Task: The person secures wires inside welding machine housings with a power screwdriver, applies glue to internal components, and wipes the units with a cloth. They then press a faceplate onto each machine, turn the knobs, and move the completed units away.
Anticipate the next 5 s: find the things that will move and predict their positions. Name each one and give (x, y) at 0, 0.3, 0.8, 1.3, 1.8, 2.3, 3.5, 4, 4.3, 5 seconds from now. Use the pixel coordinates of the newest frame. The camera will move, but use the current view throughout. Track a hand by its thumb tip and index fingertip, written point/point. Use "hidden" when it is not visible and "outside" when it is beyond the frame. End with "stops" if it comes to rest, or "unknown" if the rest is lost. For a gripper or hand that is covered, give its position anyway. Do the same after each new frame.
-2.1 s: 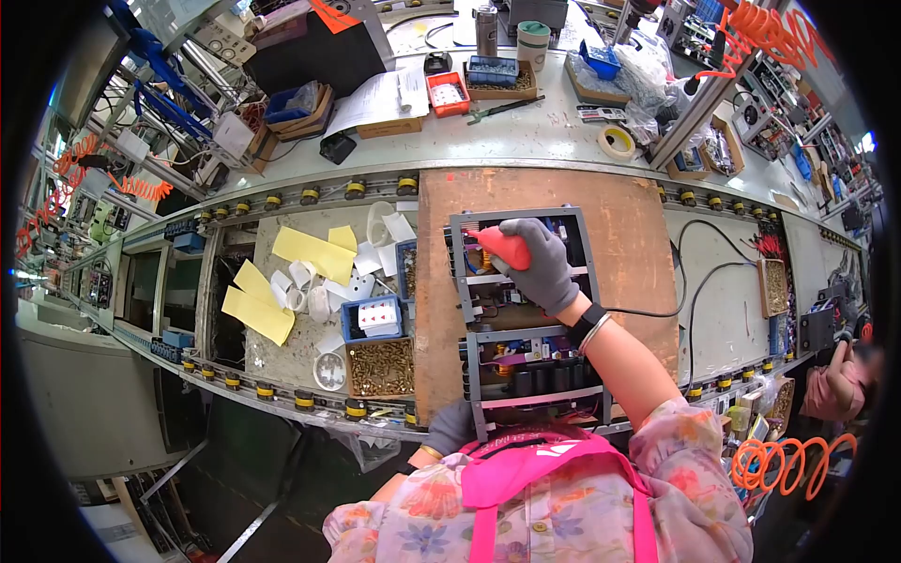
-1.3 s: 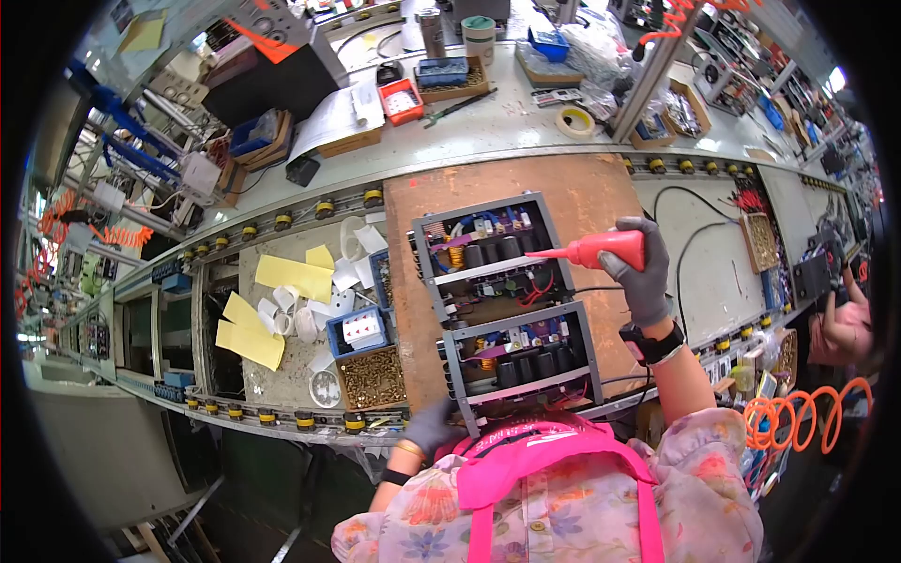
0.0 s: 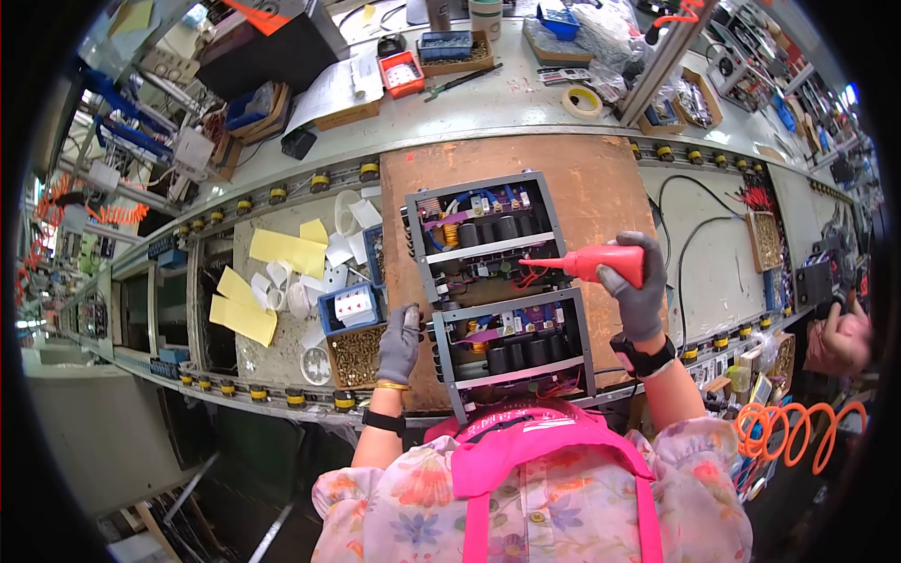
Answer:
red glue bottle: (602, 265) (514, 292) (502, 301) (501, 284) (473, 292) (475, 299) (493, 224) (491, 229) (509, 233) (503, 239)
open gray welding machine: (487, 239) (487, 239) (487, 239) (489, 237) (492, 236) (488, 239) (491, 198) (488, 196) stops
left hand: (415, 312)/(414, 306) (425, 352)/(424, 348) (403, 315)/(412, 313) (418, 277)/(423, 282) (423, 277)/(424, 280) (426, 286)/(427, 281) (412, 230)/(419, 226) (414, 228)/(421, 227) (410, 223)/(418, 219) (410, 224)/(420, 219)
right hand: (601, 269)/(622, 239) (511, 302)/(514, 272) (504, 306)/(496, 286) (497, 292)/(503, 260) (471, 303)/(473, 270) (478, 311)/(475, 279) (485, 232)/(492, 206) (482, 237)/(494, 210) (495, 249)/(514, 211) (499, 254)/(507, 221)

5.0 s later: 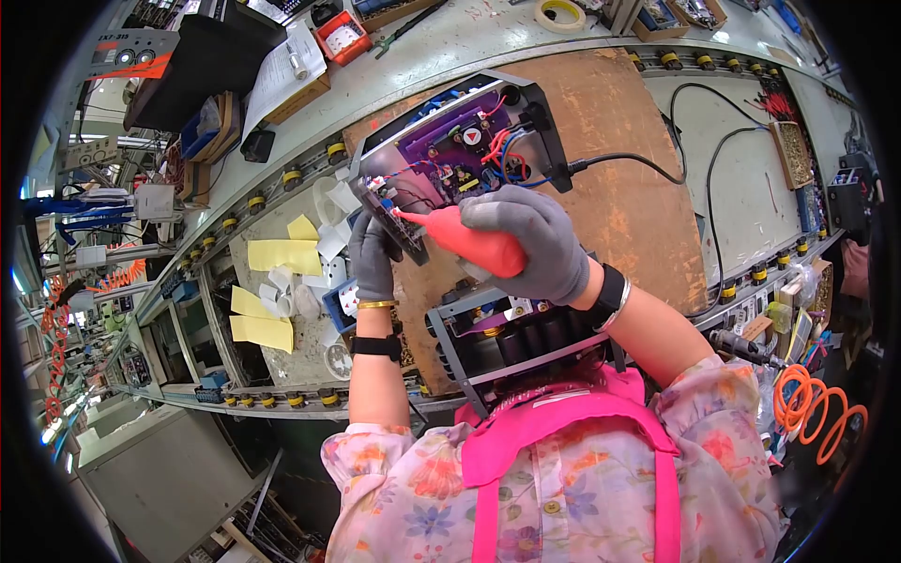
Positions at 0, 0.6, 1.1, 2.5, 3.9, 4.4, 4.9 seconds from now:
red glue bottle: (472, 239) (535, 181) (468, 198) (547, 376) (666, 383) (676, 381) (686, 377)
open gray welding machine: (458, 159) (422, 129) stops
open gray welding machine: (521, 339) (521, 339) (521, 339) (522, 336) (536, 371) (539, 362) (535, 361)
left hand: (378, 216)/(388, 205) (351, 228)/(371, 226) (482, 396)/(474, 393) (492, 377)/(491, 360) (480, 417)/(466, 366) (478, 411)/(463, 364) (473, 405)/(459, 359)
right hand: (474, 253)/(467, 221) (539, 202)/(537, 156) (474, 206)/(461, 189) (553, 388)/(561, 366) (665, 389)/(700, 366) unknown

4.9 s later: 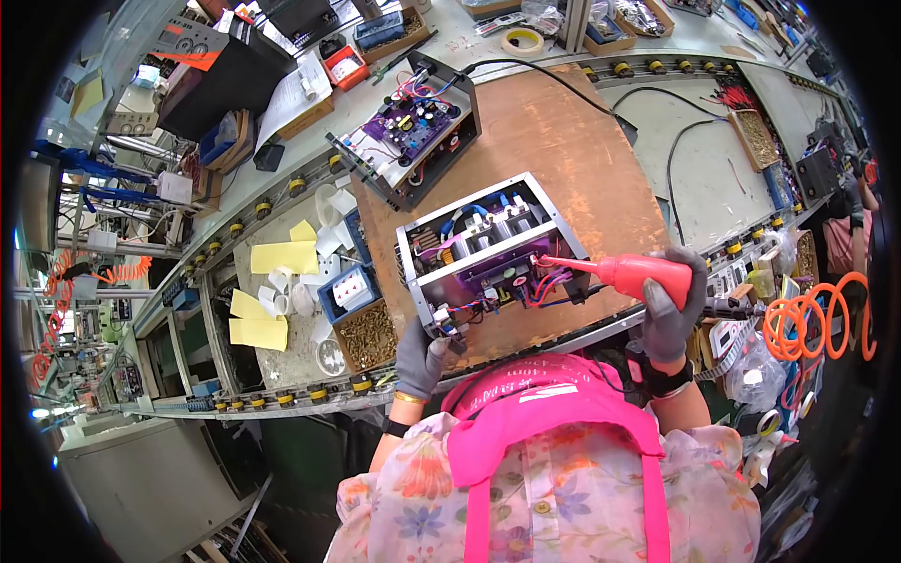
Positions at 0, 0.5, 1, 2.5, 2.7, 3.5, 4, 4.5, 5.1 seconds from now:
red glue bottle: (642, 277) (547, 302) (556, 305) (485, 302) (482, 299) (497, 293) (489, 310) (526, 309) (477, 301)
open gray welding machine: (490, 259) (489, 258) (490, 259) (486, 239) (484, 237) (481, 237) (478, 230) (453, 202) (449, 201)
left hand: (446, 340)/(436, 311) (448, 340)/(437, 313) (446, 343)/(436, 311) (407, 280)/(420, 276) (407, 279)/(419, 273) (405, 274)/(420, 268) (401, 270)/(417, 268) (362, 214)/(394, 229) (355, 205)/(380, 219)
right hand: (648, 283)/(669, 253) (547, 308)/(558, 277) (550, 314)/(563, 276) (486, 319)/(488, 289) (484, 311)/(483, 287) (493, 308)/(501, 272) (499, 322)/(488, 306) (533, 327)/(532, 304) (484, 313)/(471, 299)

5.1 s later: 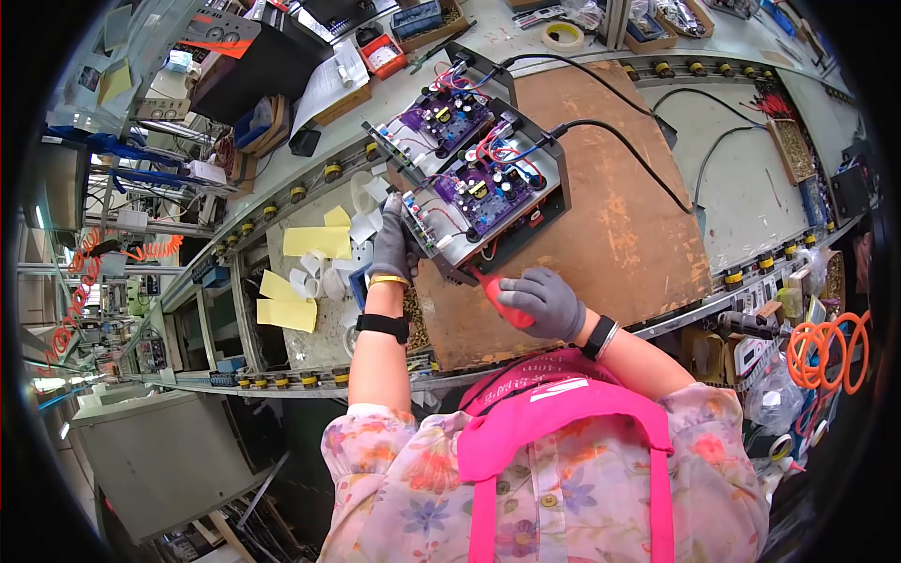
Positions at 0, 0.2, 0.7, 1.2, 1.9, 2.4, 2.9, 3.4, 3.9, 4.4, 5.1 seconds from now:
red glue bottle: (507, 300) (526, 299) (627, 308) (545, 308) (458, 251) (410, 229) (397, 227) (405, 230) (400, 232) (420, 220) (348, 335)
open gray welding machine: (484, 196) (485, 194) (499, 207) stops
small yellow backing sheet: (336, 217) (336, 217) (336, 217) (336, 217) (336, 217) (336, 217) (336, 217) (336, 217) (336, 217) (333, 207) (368, 283)
long yellow backing sheet: (317, 241) (317, 241) (317, 241) (317, 241) (292, 243) (287, 296) (287, 296) (300, 289) hidden hidden hidden
wide yellow backing sheet: (286, 314) (286, 314) (286, 314) (286, 314) (286, 314) (289, 345) (282, 326) stops
yellow backing strip: (277, 287) (277, 287) (277, 287) (277, 287) (277, 287) (269, 315) (268, 307) (268, 307) (268, 307) hidden hidden
bunch of curled white paper strips: (314, 276) (314, 276) (314, 276) (314, 276) (314, 276) (291, 331) hidden hidden hidden hidden hidden
left hand: (389, 196)/(415, 210) (391, 197)/(415, 213) (407, 241)/(434, 262) (306, 334)/(311, 337) (332, 232)/(332, 230) (294, 305)/(293, 315) (308, 284)/(303, 288) (319, 257)/(313, 259) (310, 252)/(293, 247) (328, 212)/(329, 214) (298, 310)/(320, 282)
right hand: (513, 311)/(501, 298) (525, 307)/(531, 281) (662, 293)/(641, 278) (613, 294)/(592, 266) (478, 245)/(493, 220) (419, 213)/(434, 199) (413, 209)/(423, 200) (406, 214)/(427, 196) (397, 217)/(424, 200) (419, 212)/(449, 191) (415, 351)/(426, 311)

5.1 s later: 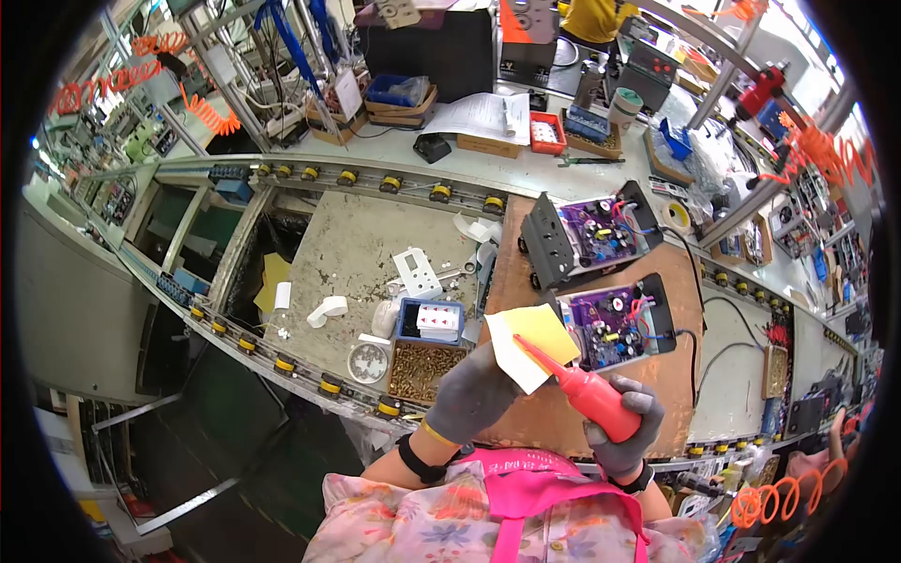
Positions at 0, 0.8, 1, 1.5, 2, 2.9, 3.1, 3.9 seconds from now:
red glue bottle: (597, 400) (668, 462) (667, 466) (653, 461) (667, 455) outside (645, 561) outside
small yellow backing sheet: (532, 345) (493, 365) (515, 383) (326, 294) (296, 316) stops
left hand: (483, 338)/(521, 325) (498, 393)/(509, 388) (507, 413)/(526, 399) (305, 333)/(324, 323) (486, 387)/(494, 389) (566, 440)/(563, 441) (547, 401)/(545, 401) (502, 245)/(507, 251)
right hand: (582, 426)/(628, 400) (659, 481)/(690, 443) (664, 486)/(690, 444) (662, 480)/(675, 439) (677, 467)/(691, 439) (663, 562)/outside (657, 561)/outside (651, 461)/(654, 453)

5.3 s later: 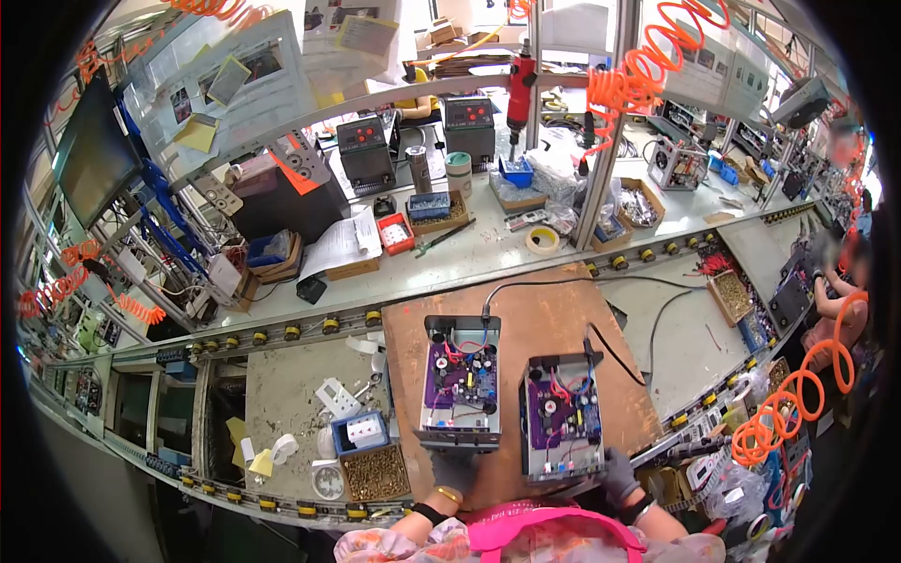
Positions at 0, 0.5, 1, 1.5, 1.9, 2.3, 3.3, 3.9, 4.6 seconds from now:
open gray welding machine: (460, 383) (471, 418) (486, 426) (479, 425) (496, 424) (502, 427) (481, 429) (471, 432) (471, 432)
small pale cloth: hidden hidden hidden hidden hidden hidden (696, 470) (572, 516) (518, 526)
left hand: (477, 458)/(470, 444) (489, 494)/(488, 490) (504, 489)/(509, 485) (502, 482)/(505, 480) (492, 482)/(500, 481) (492, 484)/(501, 480) (467, 483)/(476, 481) (553, 523)/(561, 523) (513, 506)/(523, 506)
right hand: (585, 470)/(592, 457) (612, 461)/(625, 451) (608, 458)/(615, 459) (590, 465)/(600, 469) (620, 476)/(623, 471) (690, 479)/(712, 460) (695, 477)/(700, 465) (594, 519)/(593, 511) (526, 528)/(527, 504)

